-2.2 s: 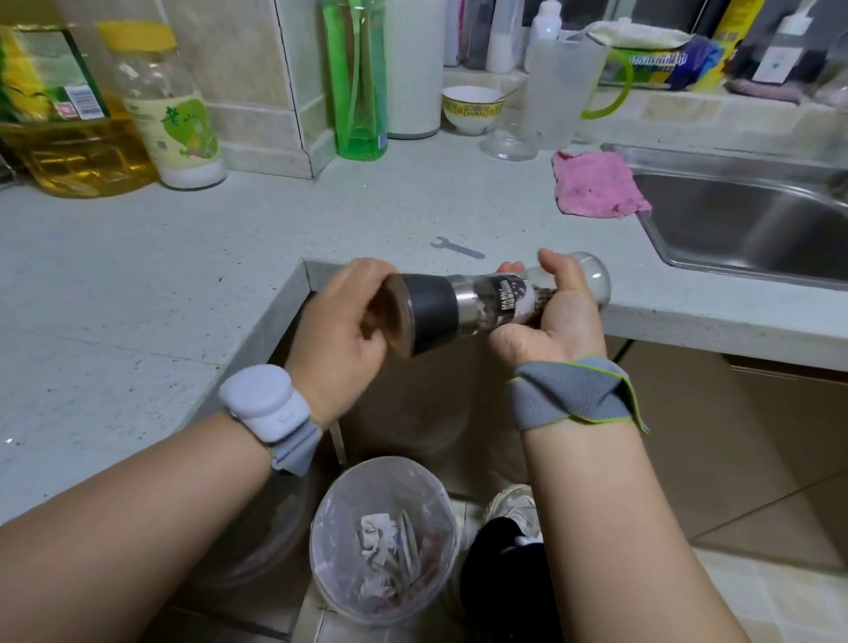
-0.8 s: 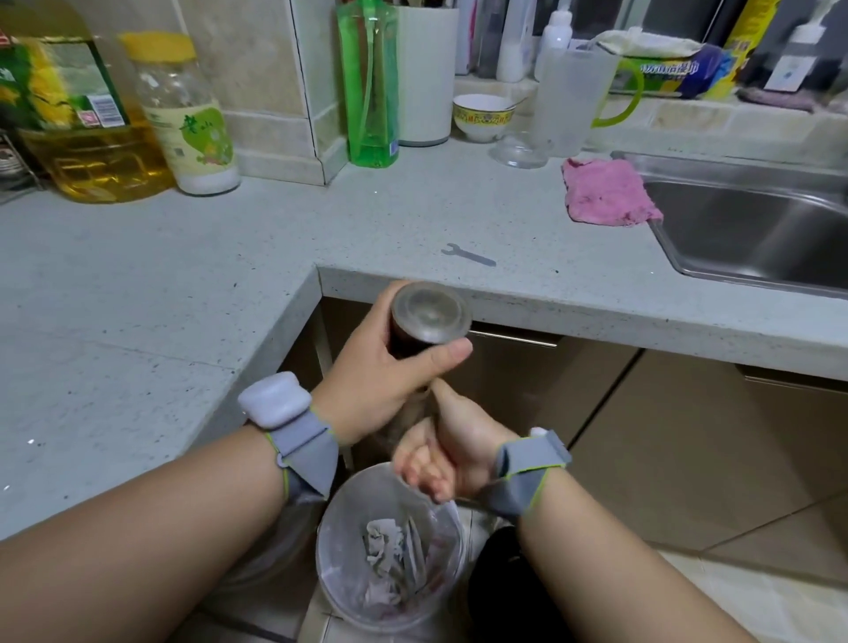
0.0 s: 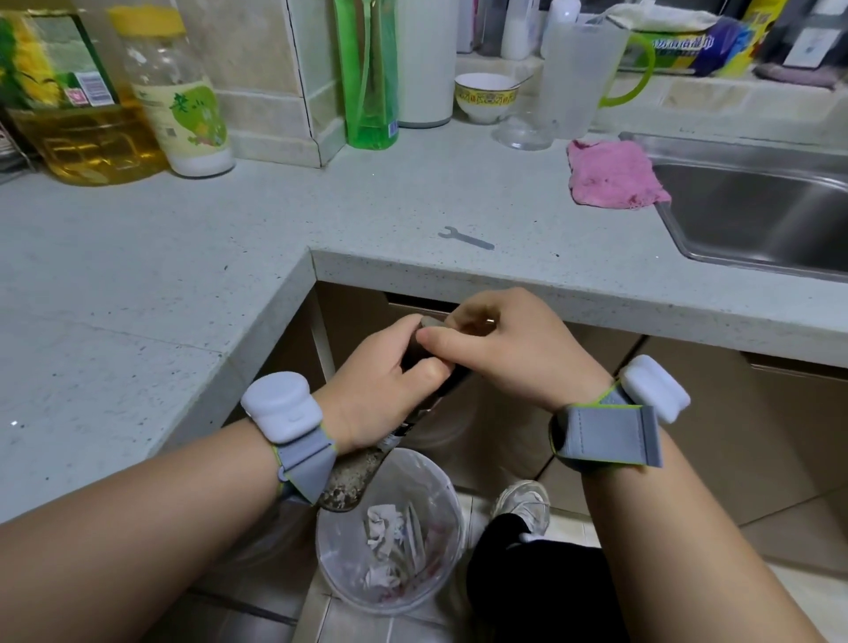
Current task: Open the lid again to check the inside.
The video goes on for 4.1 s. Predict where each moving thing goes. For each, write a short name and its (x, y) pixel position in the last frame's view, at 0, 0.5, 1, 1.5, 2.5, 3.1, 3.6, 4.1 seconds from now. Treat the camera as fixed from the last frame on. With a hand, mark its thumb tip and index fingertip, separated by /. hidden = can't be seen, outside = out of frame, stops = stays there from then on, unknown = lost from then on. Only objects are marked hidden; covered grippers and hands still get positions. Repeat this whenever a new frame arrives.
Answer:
glass pepper grinder with black head: (395, 431) (430, 417) (436, 375) (433, 372) (433, 364) (430, 355) (429, 348) (437, 376)
round clear plastic lid: (435, 326) (454, 350) (454, 350) (464, 337) (561, 336) (533, 408) (485, 434) (485, 394)
left hand: (448, 362)/(450, 346) (470, 373)/(457, 367) (475, 383)/(459, 373) (497, 388)/(475, 355) (444, 376)/(437, 326) (463, 378)/(448, 323) (455, 381)/(437, 327) (468, 399)/(447, 350)
right hand: (418, 330)/(444, 344) (439, 341)/(454, 365) (439, 352)/(452, 371) (464, 345)/(460, 353) (582, 295)/(514, 308) (543, 416)/(489, 348) (451, 420)/(444, 381) (483, 385)/(461, 377)

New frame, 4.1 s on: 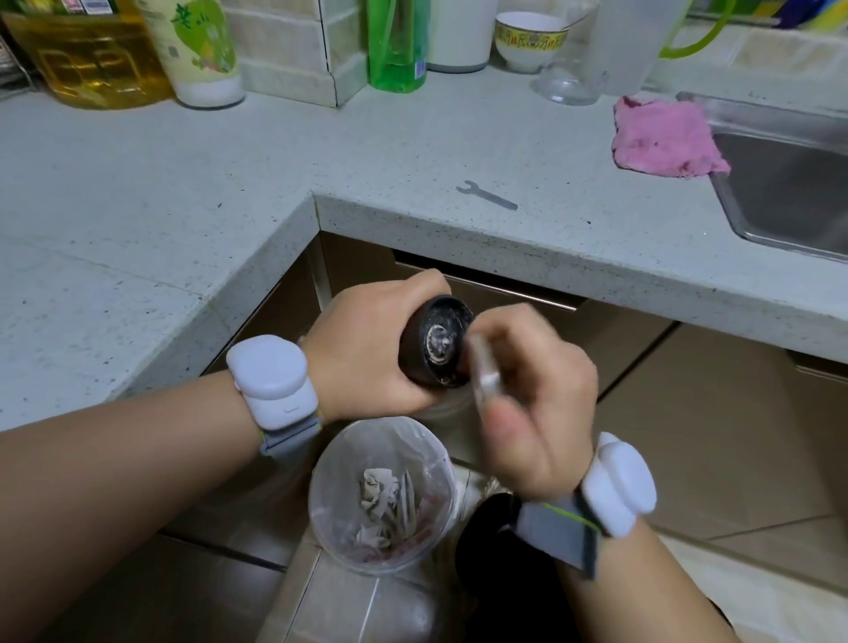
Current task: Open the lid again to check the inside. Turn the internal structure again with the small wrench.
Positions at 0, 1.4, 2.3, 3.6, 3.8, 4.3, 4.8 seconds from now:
glass pepper grinder with black head: (435, 343) (418, 295) (336, 433) (406, 279) (408, 280) (408, 275) (424, 303)
round clear plastic lid: (484, 367) (524, 320) (450, 356) (547, 205) (548, 205) stops
small flat metal wrench: (488, 196) (488, 196) (488, 196) (488, 196) (488, 196) (483, 192) (458, 266)
left hand: (467, 372)/(449, 315) (431, 337)/(416, 288) (433, 400)/(391, 422) (443, 327)/(424, 258) (446, 329)/(426, 259) (448, 321)/(425, 252) (430, 344)/(444, 280)
right hand: (480, 355)/(459, 346) (549, 288)/(503, 303) (446, 326)/(439, 354) (534, 206)/(565, 193) (499, 194)/(510, 185) (514, 189)/(502, 192) (474, 279)/(478, 277)

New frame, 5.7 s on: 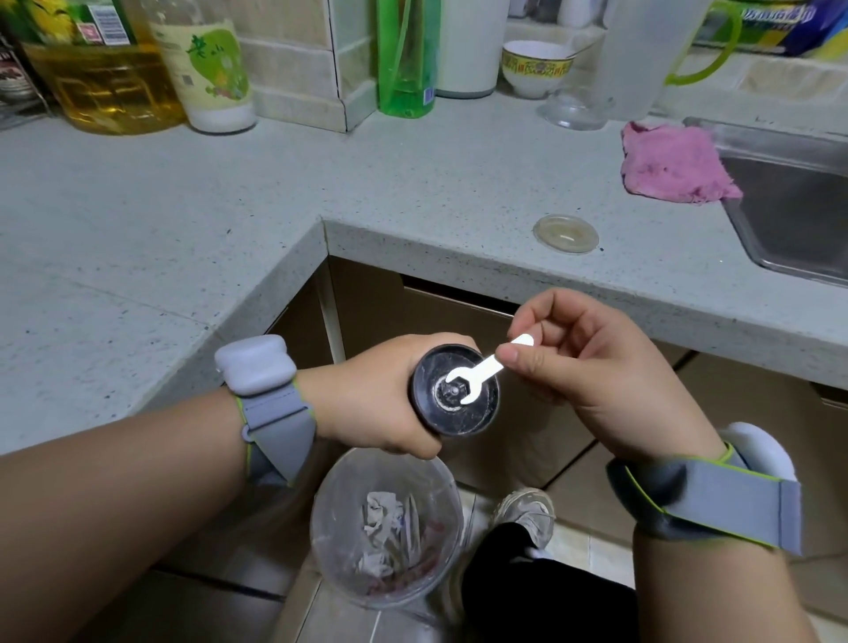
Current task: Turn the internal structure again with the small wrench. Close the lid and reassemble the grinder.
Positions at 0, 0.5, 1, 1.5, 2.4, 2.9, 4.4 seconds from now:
glass pepper grinder with black head: (450, 392) (435, 342) (424, 327) (411, 311) (398, 305) (399, 303) (410, 315)
round clear plastic lid: (566, 233) (566, 233) (566, 233) (566, 233) (566, 233) (566, 233) (444, 261)
small flat metal wrench: (488, 367) (469, 343) (454, 331) (437, 322) (498, 225) (469, 210) (466, 200)
left hand: (439, 437)/(477, 374) (442, 392)/(459, 330) (438, 379)/(447, 311) (430, 360)/(431, 299) (428, 352)/(418, 286) (425, 350)/(413, 290) (432, 367)/(428, 307)
right hand: (502, 359)/(513, 344) (484, 335)/(519, 345) (469, 327)/(508, 345) (454, 324)/(495, 356) (514, 232)/(530, 241) (484, 212)/(488, 217) (448, 287)/(458, 238)

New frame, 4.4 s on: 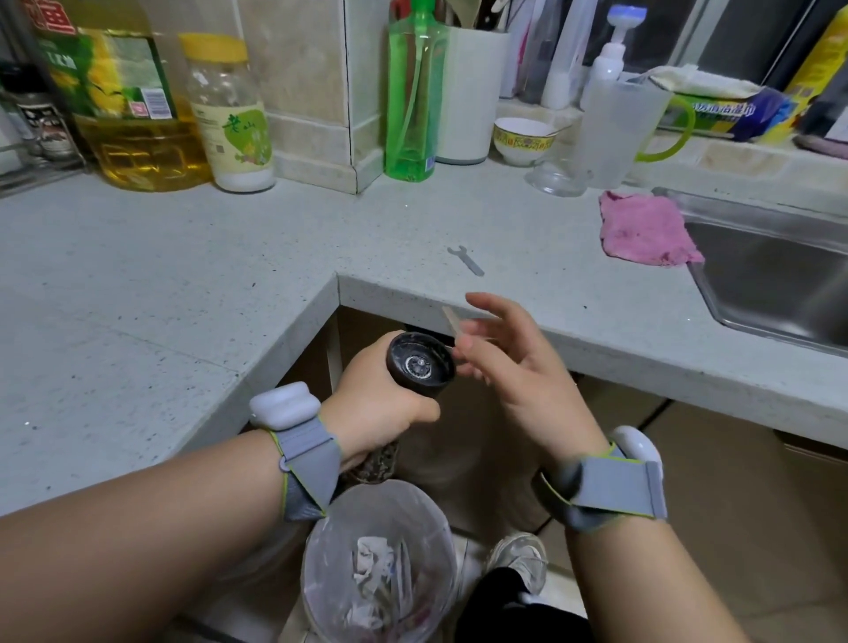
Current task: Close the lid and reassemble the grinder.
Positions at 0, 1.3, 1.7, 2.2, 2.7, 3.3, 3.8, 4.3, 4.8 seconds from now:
glass pepper grinder with black head: (419, 366) (381, 466) (424, 424) (424, 435) (422, 440) (409, 430) (429, 388) (476, 372) (485, 378)
round clear plastic lid: (454, 325) (433, 379) (448, 418) (455, 433) (444, 435) (432, 433) (380, 302) (389, 321) (400, 342)
left hand: (438, 414)/(434, 359) (431, 430)/(444, 379) (427, 468)/(429, 434) (419, 480)/(421, 447) (419, 482)/(426, 447) (412, 473)/(421, 438) (432, 342)/(437, 327) (401, 310)/(399, 344) (420, 316)/(415, 327)
right hand: (454, 344)/(462, 301) (423, 400)/(439, 350) (442, 445)/(436, 383) (444, 466)/(438, 405) (439, 475)/(426, 402) (418, 469)/(415, 398) (445, 477)/(443, 429) (525, 420)/(539, 359) (545, 370)/(534, 389)

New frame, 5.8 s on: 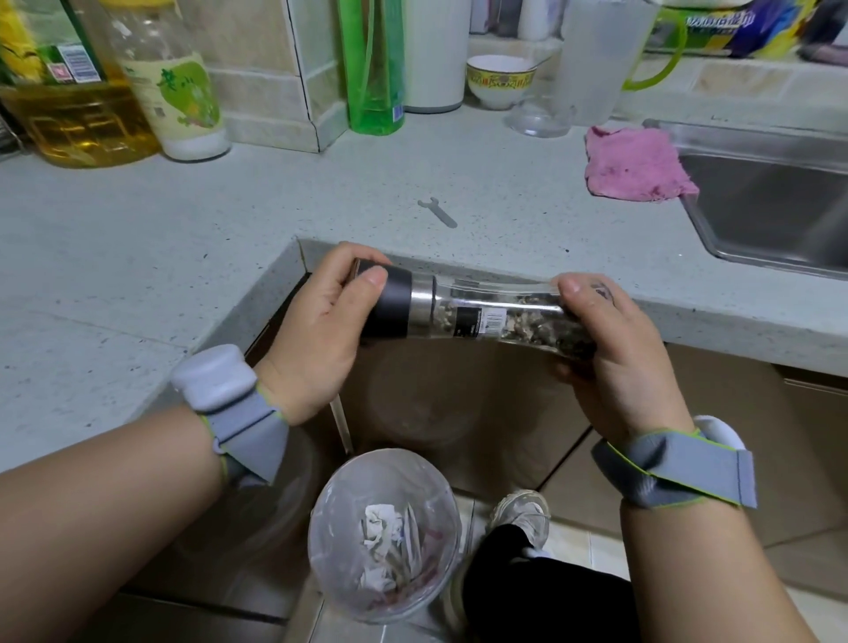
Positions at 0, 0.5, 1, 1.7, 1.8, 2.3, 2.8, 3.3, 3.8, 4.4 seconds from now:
glass pepper grinder with black head: (474, 313) (461, 329) (461, 336) (483, 348) (471, 363) (501, 387) (479, 353) (485, 367) (463, 363) (470, 376)
left hand: (378, 269)/(395, 268) (366, 278)/(381, 330) (413, 391)/(409, 328) (433, 423)/(424, 387) (417, 400)/(418, 360) (413, 513)/(455, 509) (401, 394)/(410, 320) (431, 465)/(442, 429) (426, 437)/(417, 374) (414, 415)/(423, 327)
right hand: (562, 283)/(551, 295) (516, 373)/(540, 326) (507, 349)/(529, 272) (441, 332)/(474, 304) (457, 312)/(472, 324) (486, 371)/(483, 315) (469, 305)/(481, 317) (461, 332)/(477, 295) (451, 332)/(456, 320) (424, 342)/(449, 338)

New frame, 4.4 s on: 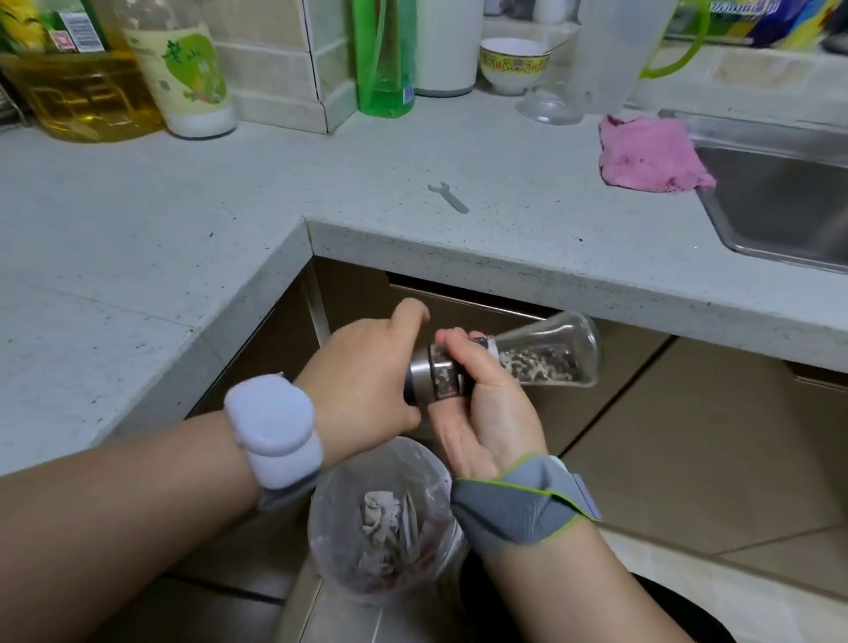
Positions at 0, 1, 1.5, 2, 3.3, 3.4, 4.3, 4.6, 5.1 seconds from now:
glass pepper grinder with black head: (480, 363) (446, 377) (438, 380) (440, 374) (422, 388) (398, 392) (436, 365) (409, 395) (390, 434)
round clear plastic lid: hidden (403, 322) (450, 354) (444, 351) (418, 316) (401, 304) (442, 346) (441, 314) (457, 353)
left hand: (421, 402)/(433, 313) (409, 386)/(440, 253) (476, 414)/(481, 330) (486, 410)/(477, 328) (467, 343)/(444, 302) (451, 328)/(430, 293) (486, 401)/(469, 297) (478, 360)/(459, 314) (461, 376)/(453, 358)
right hand: (435, 328)/(460, 324) (445, 419)/(459, 393) (425, 388)/(415, 360) (405, 382)/(404, 355) (381, 396)/(406, 363) (368, 415)/(388, 375) (396, 402)/(400, 356) (368, 429)/(375, 358) (478, 332)/(450, 335)

